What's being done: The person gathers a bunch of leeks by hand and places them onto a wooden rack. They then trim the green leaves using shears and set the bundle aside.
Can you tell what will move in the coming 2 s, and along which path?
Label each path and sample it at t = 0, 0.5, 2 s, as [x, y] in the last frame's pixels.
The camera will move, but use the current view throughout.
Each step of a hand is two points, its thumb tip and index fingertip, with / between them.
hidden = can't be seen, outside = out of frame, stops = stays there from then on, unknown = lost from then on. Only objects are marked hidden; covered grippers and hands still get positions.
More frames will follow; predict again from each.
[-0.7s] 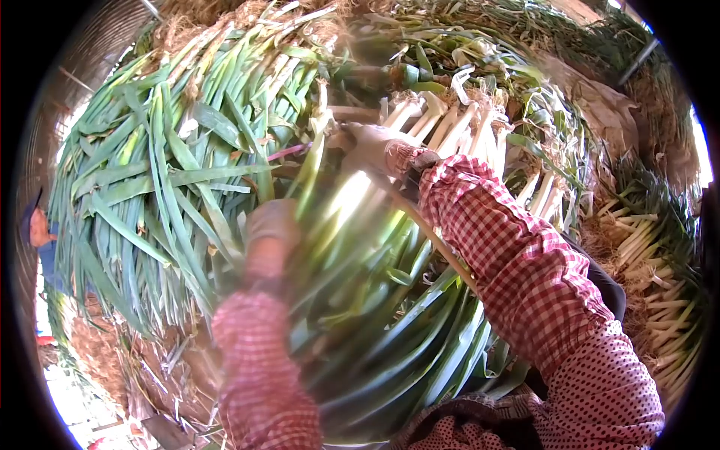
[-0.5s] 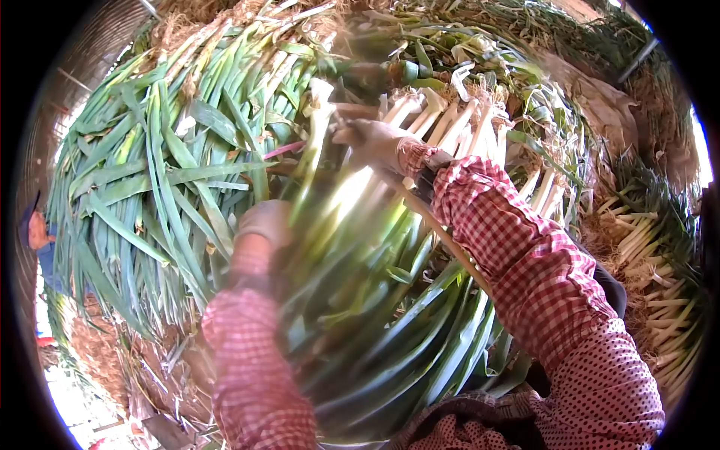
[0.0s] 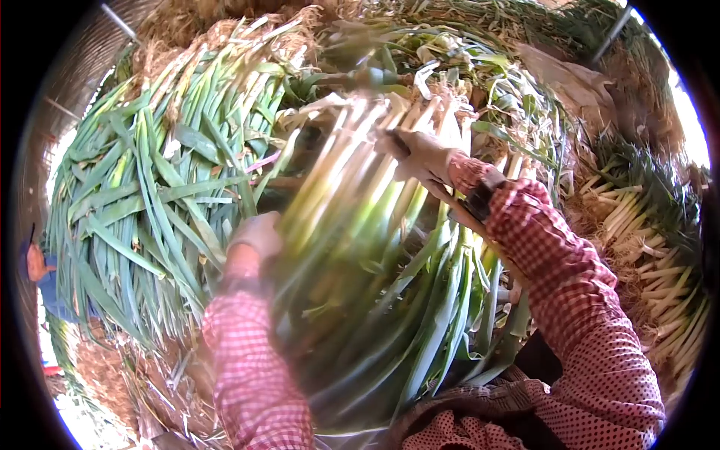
bunch of peeled leeks: [369, 238] [373, 236] [435, 235]
cutting tool with long brown handle: [452, 205] [466, 241] [549, 282]
left hand: [278, 232]/[276, 220] [300, 215]/[276, 218] [392, 220]/[361, 187]
right hand: [393, 175]/[382, 141] [391, 209]/[371, 173] [524, 233]/[518, 196]

